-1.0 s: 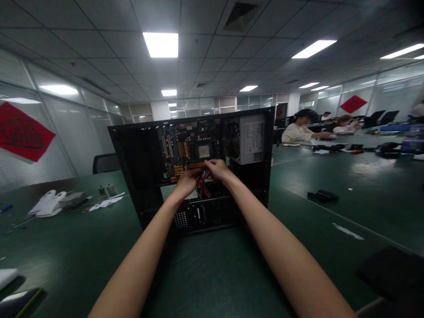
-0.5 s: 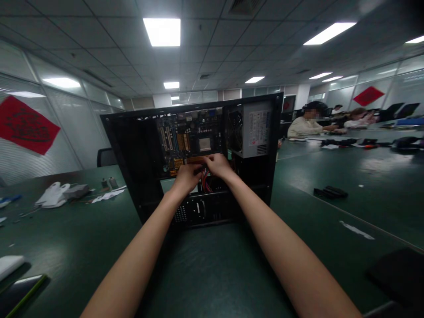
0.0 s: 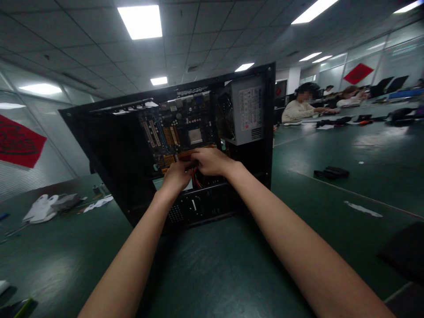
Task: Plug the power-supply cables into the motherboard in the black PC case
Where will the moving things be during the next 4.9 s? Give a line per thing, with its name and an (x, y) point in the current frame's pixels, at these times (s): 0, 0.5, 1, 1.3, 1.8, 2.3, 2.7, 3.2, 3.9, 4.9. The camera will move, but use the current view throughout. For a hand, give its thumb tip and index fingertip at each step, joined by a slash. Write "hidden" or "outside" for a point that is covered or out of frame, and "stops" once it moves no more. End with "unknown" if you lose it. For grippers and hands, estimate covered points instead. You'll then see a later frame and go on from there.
right hand: (199, 163)/(193, 163) (201, 162)/(196, 161) (205, 155)/(200, 154) (203, 159)/(198, 158) (201, 166)/(198, 165) (202, 170)/(200, 166) (202, 169)/(198, 165) (202, 170)/(197, 164) (202, 170)/(197, 165) (203, 165)/(197, 160)

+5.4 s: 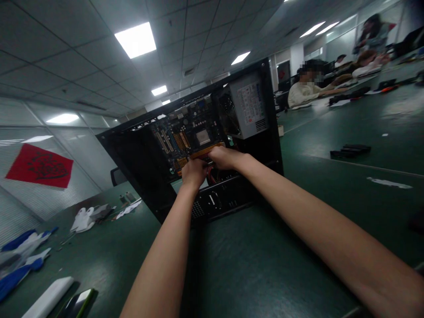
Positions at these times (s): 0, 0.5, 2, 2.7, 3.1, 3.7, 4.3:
left hand: (208, 167)/(208, 166) (208, 168)/(208, 166) (209, 165)/(211, 166) (209, 165)/(210, 164) (209, 165)/(210, 166) (209, 166)/(210, 166) (199, 161)/(201, 167)
right hand: (214, 166)/(204, 158) (217, 162)/(209, 159) (218, 161)/(213, 160) (218, 162)/(214, 158) (221, 162)/(217, 163) (222, 162)/(219, 163) (223, 161)/(237, 169)

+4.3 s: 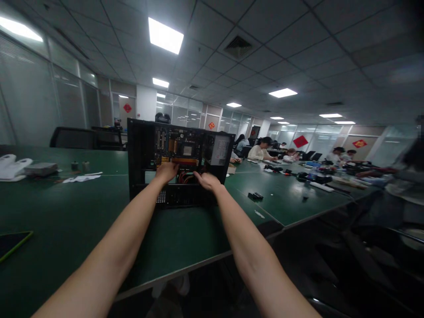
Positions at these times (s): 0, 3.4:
left hand: (180, 164)/(177, 169) (171, 191)/(163, 192)
right hand: (195, 171)/(200, 181) (219, 238)/(213, 229)

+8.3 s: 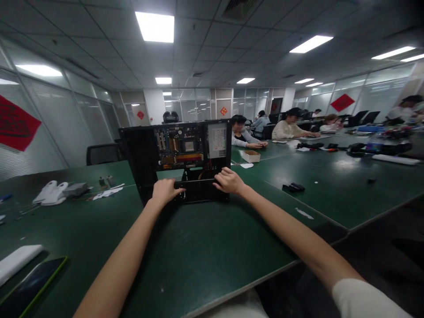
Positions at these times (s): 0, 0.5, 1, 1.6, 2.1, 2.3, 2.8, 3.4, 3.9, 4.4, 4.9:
black PC case: (181, 163) (177, 175) stops
multicolored power-supply cable bundle: (206, 171) (206, 171) (202, 177) (194, 182) (172, 171) (175, 161) (189, 160) (203, 132) (188, 216) (188, 216) (195, 209)
left hand: (185, 189)/(173, 188) (180, 204)/(177, 205) (184, 203)/(184, 198) (173, 198)/(179, 191) (177, 179)/(179, 164) (177, 176)/(177, 167) (180, 183)/(181, 176) (159, 228)/(170, 210) (152, 230)/(168, 211) (154, 216)/(166, 204) (170, 211)/(179, 202)
right hand: (213, 182)/(216, 180) (217, 184)/(225, 186) (197, 187)/(197, 189) (190, 180)/(195, 188) (190, 147)/(193, 153) (204, 132)/(209, 138) (218, 126)/(223, 132) (219, 117)/(215, 123) (207, 146)/(227, 159) (194, 243)/(190, 217) (209, 237)/(219, 232)

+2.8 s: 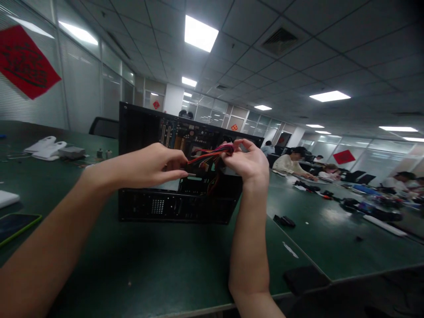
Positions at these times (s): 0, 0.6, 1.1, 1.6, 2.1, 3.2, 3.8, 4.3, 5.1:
multicolored power-supply cable bundle: (212, 155) (233, 133) (193, 209) (193, 209) (201, 205) (205, 185) stops
left hand: (187, 176)/(188, 171) (162, 211)/(171, 199) (156, 211)/(170, 199) (156, 199)/(166, 192) (171, 200)/(179, 195) unknown
right hand: (238, 136)/(240, 143) (244, 127)/(237, 131) (227, 149)/(239, 169) (179, 241)/(181, 214) (202, 239)/(210, 238) (194, 157)/(180, 184) (196, 152)/(172, 180) (196, 149)/(179, 185) (191, 152)/(183, 183)

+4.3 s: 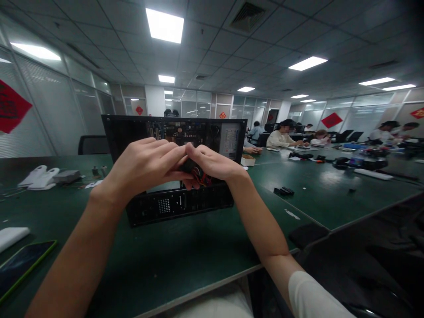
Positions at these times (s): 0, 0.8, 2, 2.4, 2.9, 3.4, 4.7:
left hand: (192, 172)/(184, 162) (193, 173)/(184, 159) (184, 177)/(186, 149) (184, 170)/(187, 146) (184, 172)/(193, 154) (185, 174)/(192, 154) (185, 164)/(189, 147)
right hand: (182, 142)/(176, 179) (178, 147)/(179, 178) (178, 172)/(175, 163) (182, 168)/(172, 154) (188, 168)/(172, 144) (185, 170)/(170, 149) (185, 163)/(170, 140)

